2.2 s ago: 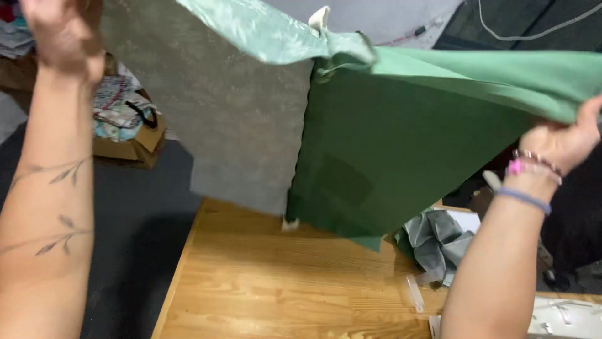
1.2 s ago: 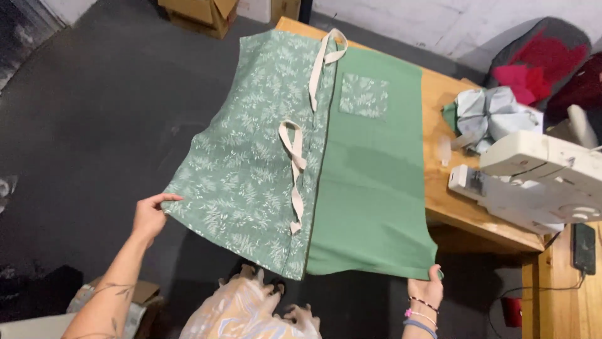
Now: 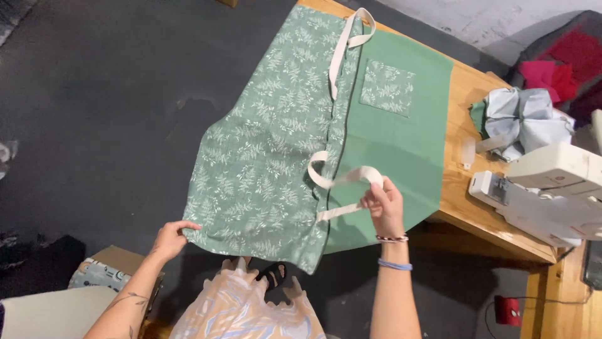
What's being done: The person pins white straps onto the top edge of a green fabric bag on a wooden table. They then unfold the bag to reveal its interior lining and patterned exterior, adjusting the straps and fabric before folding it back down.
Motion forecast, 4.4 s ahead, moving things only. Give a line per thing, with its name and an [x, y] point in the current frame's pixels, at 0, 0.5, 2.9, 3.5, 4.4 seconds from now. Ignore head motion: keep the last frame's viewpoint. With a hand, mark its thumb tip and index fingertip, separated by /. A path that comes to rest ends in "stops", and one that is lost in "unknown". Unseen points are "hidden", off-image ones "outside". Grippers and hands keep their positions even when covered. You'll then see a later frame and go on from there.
green leaf-patterned fabric bag with white straps: [325, 141] [320, 131] [340, 72] [352, 71] [352, 85]
left hand: [184, 240]/[199, 226] [222, 233]/[224, 219] outside outside [346, 155]/[341, 162]
right hand: [372, 186]/[372, 184] [388, 232]/[393, 209] [366, 220]/[371, 225] [373, 208]/[379, 208] [355, 95]/[364, 92]

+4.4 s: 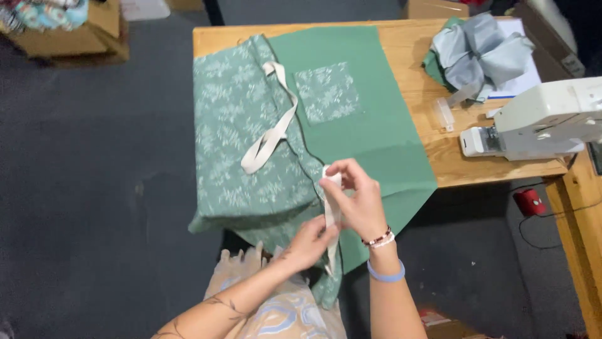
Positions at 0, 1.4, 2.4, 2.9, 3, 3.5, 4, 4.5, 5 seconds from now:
green leaf-patterned fabric bag with white straps: [309, 155] [311, 187] [316, 133] [285, 94] [286, 97] [287, 98] [305, 128] [315, 106] [321, 96]
left hand: [341, 224]/[339, 229] [357, 332]/[305, 291] [224, 160]/[233, 151] [223, 51]/[216, 51] [226, 58]/[219, 54] [283, 76]/[276, 56] [306, 107]/[306, 87] [338, 86]/[333, 76] [382, 66]/[373, 82]
right hand: [322, 181]/[329, 172] [349, 271]/[334, 261] [431, 85]/[421, 103] [312, 32]/[317, 33] [309, 41]/[314, 35] [341, 75]/[349, 59] [389, 105]/[400, 95] [421, 102]/[429, 103] [400, 108]/[404, 103]

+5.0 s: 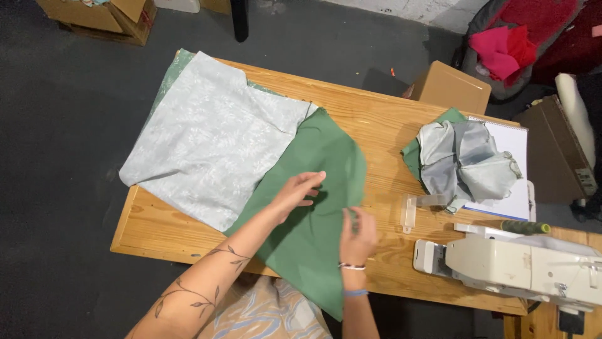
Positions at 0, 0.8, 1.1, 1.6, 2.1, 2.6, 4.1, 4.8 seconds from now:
green leaf-patterned fabric bag with white straps: [259, 179] [250, 188] [257, 199] [248, 196] [251, 182] [205, 188] outside [255, 162]
left hand: [325, 173]/[322, 178] [306, 214]/[303, 212] [135, 273]/[140, 270] [156, 252]/[138, 240] [159, 198]/[162, 191] outside outside [112, 115]/[108, 109]
right hand: [346, 213]/[351, 209] [331, 216]/[336, 209] [398, 210]/[405, 209] [338, 172]/[337, 162] [305, 127]/[316, 130] [366, 87]/[368, 100] [535, 272]/[542, 302] [418, 141]/[420, 145]

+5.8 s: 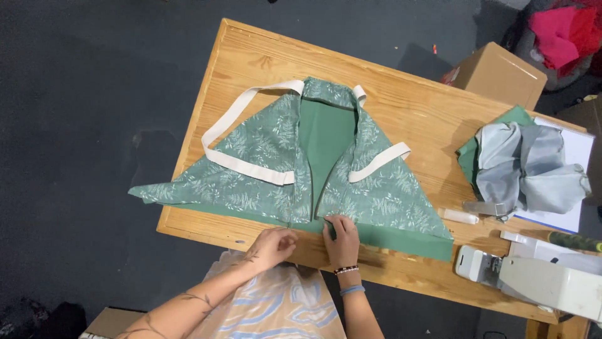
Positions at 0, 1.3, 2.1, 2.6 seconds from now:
left hand: [293, 249]/[297, 242] [286, 220]/[283, 221] [276, 212]/[278, 210] [315, 258]/[328, 232]
right hand: [327, 222]/[326, 217] [306, 226]/[313, 226] [346, 236]/[344, 239] [345, 269]/[343, 268]

